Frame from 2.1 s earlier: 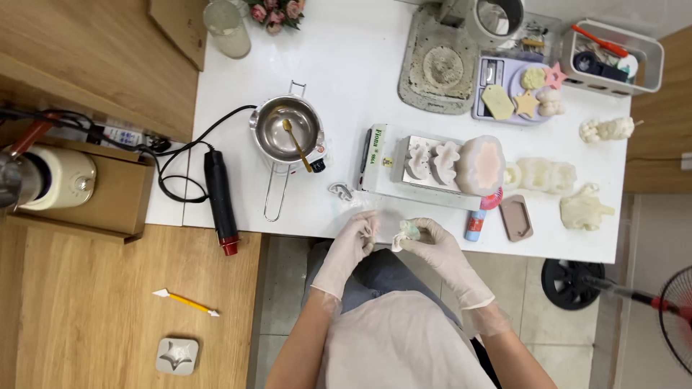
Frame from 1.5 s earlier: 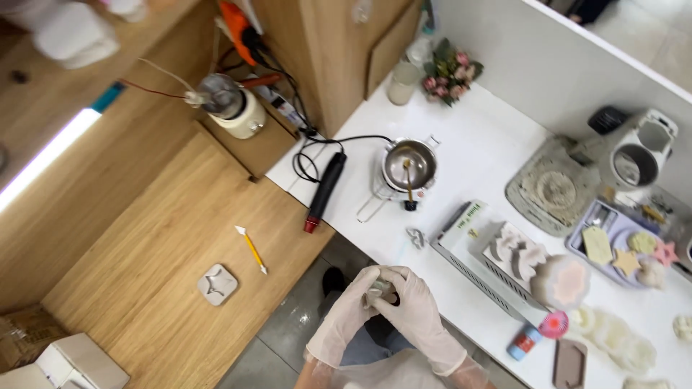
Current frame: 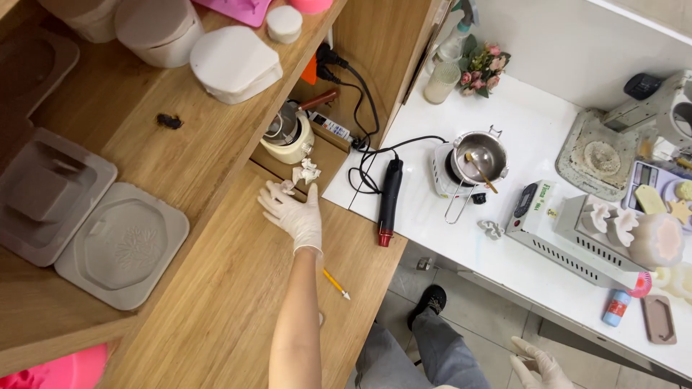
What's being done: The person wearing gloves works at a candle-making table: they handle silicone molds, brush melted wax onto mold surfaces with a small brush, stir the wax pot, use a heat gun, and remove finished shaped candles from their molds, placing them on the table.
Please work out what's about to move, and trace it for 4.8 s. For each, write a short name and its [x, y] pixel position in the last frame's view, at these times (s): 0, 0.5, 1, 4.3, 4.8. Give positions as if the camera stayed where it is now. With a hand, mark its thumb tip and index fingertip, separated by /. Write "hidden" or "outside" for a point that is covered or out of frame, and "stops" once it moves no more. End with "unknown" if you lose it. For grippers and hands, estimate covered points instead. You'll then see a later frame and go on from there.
crumpled white tissue: [304, 174] [287, 191] [304, 185] stops
yellow sculpting tool with white tips: [331, 279] [331, 279] [331, 279] hidden [453, 296]
grey square star mold: [297, 344] [297, 344] [297, 344] [124, 73] hidden
left hand: [314, 186]/[264, 185] [291, 198]/[250, 179] [246, 198]/[241, 184] [161, 104]/[113, 87] [114, 117]/[70, 138]
right hand: [513, 364]/[514, 344] [482, 368]/[481, 346] [480, 366]/[477, 341] unknown

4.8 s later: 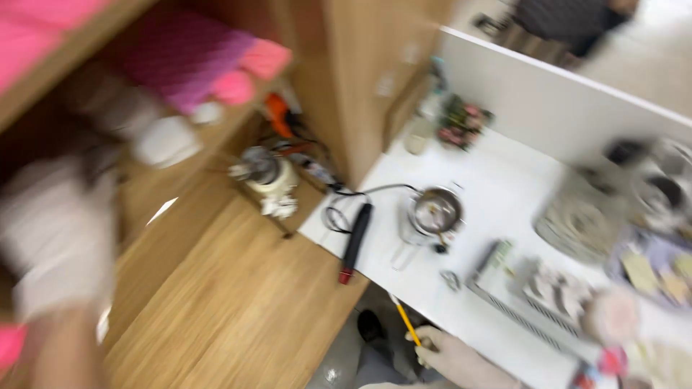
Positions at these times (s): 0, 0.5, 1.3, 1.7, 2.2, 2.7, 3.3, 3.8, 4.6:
yellow sculpting tool with white tips: [408, 322] [475, 343] outside outside outside [526, 310] [469, 287] [449, 274] [460, 270]
dusty pink tag-shaped silicone mold: [614, 381] [614, 381] [614, 381] outside outside [483, 305] [460, 282] [451, 272] [443, 266]
right hand: [419, 354]/[414, 343] [473, 363]/[466, 358] outside outside outside [547, 324]/[528, 337] [483, 313]/[476, 278] [464, 301]/[458, 266] [469, 284]/[464, 255]

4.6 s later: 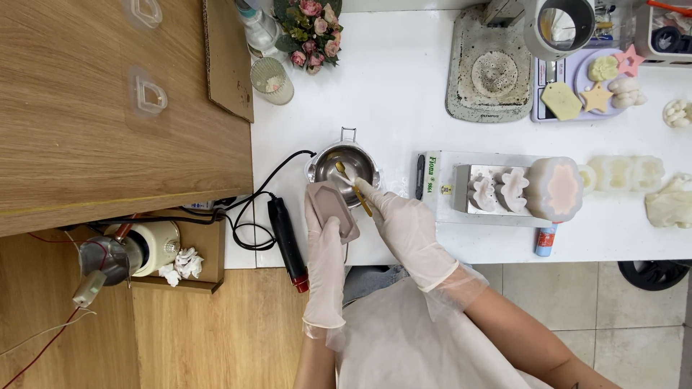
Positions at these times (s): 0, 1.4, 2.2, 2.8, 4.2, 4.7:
yellow sculpting tool with white tips: [361, 196] [357, 208] [354, 209] [358, 208] [349, 207] [345, 205]
dusty pink tag-shaped silicone mold: [331, 210] [310, 192] [310, 200] [315, 196] [312, 201] [313, 202]
left hand: [334, 220]/[309, 188] [313, 201]/[292, 187] [311, 209]/[287, 193] [313, 202]/[306, 183] [310, 207]/[308, 191] [311, 208]/[308, 193]
right hand: [374, 208]/[357, 180] [379, 222]/[357, 197] [368, 220]/[356, 199] [383, 219]/[357, 195] [366, 218]/[348, 198] [359, 215]/[344, 196]

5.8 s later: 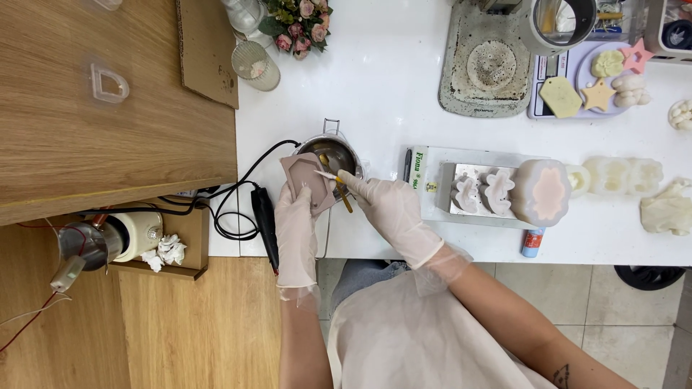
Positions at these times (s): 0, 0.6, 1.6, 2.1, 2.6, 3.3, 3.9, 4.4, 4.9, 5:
yellow sculpting tool with white tips: [341, 180] [340, 191] [345, 199] [355, 182] [346, 198] [350, 203] [367, 193] [351, 185] [341, 220] [344, 219]
left hand: [305, 188]/[305, 172] [312, 186]/[312, 173] [307, 194]/[317, 184] [306, 197]/[313, 195] [306, 196]/[314, 194] [308, 193]/[313, 187] [303, 192]/[303, 179] [302, 192]/[306, 183] [292, 189]/[299, 178] [292, 188]/[299, 179]
right hand: [357, 193]/[340, 171] [356, 205]/[339, 180] [361, 210]/[347, 187] [366, 197]/[354, 174] [361, 208]/[345, 186] [369, 215]/[353, 190] [379, 207]/[367, 185] [363, 199]/[352, 177] [356, 228]/[343, 211] [360, 227]/[344, 208]

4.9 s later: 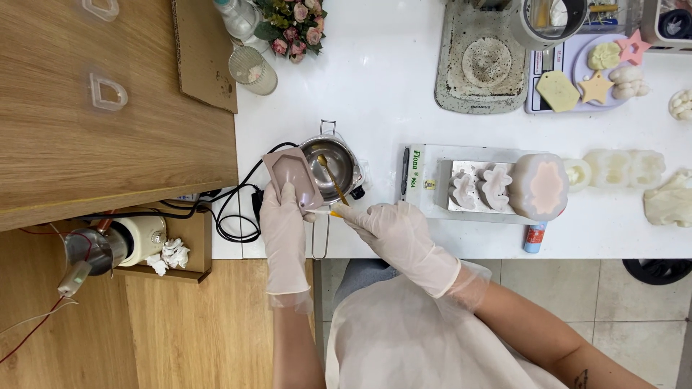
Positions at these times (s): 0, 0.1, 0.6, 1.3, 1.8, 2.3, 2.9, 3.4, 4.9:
yellow sculpting tool with white tips: [336, 213] [338, 212] [339, 205] [344, 193] [347, 175] [365, 173] [385, 176] [411, 190] outside
dusty pink tag-shaped silicone mold: [293, 178] [293, 179] [294, 181] [303, 183] [317, 191] [308, 191] [296, 206] [288, 202] [527, 55]
left hand: [287, 183]/[294, 173] [288, 183]/[294, 174] [290, 185]/[300, 178] [298, 187]/[306, 183] [312, 192]/[324, 190] [302, 194]/[304, 187] [291, 208]/[291, 202] [284, 208]/[279, 191] [532, 66]/[503, 68]
right hand: [351, 221]/[337, 204] [355, 220]/[339, 201] [356, 214]/[341, 195] [359, 204]/[344, 182] [361, 190]/[348, 166] [374, 176]/[374, 180] [395, 176]/[398, 187] [422, 198]/[425, 194] outside/[690, 122]

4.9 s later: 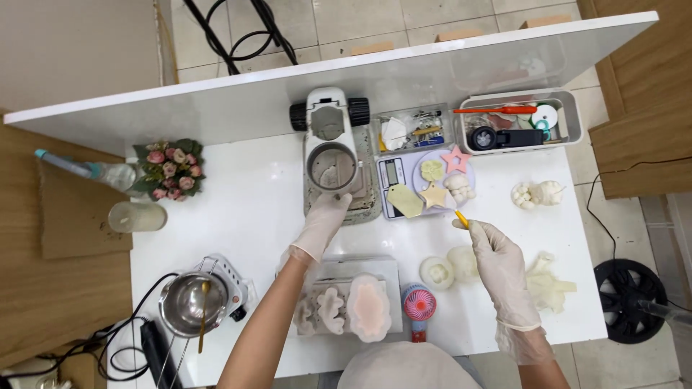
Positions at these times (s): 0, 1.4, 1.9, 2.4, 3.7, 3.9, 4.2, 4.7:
yellow sculpting tool with white tips: [463, 219] [535, 309] [618, 274] [587, 246] [582, 111] [577, 116] [602, 245] [538, 297]
crumpled cream latex glove: [546, 284] [546, 284] [546, 284] [546, 284] [594, 134] [575, 160] stops
right hand: [473, 228]/[459, 225] [521, 320]/[528, 301] [610, 273]/[610, 274] [574, 249]/[566, 247] [556, 125]/[579, 107] [552, 130]/[578, 112] [594, 243]/[574, 242] [534, 295]/[524, 289]

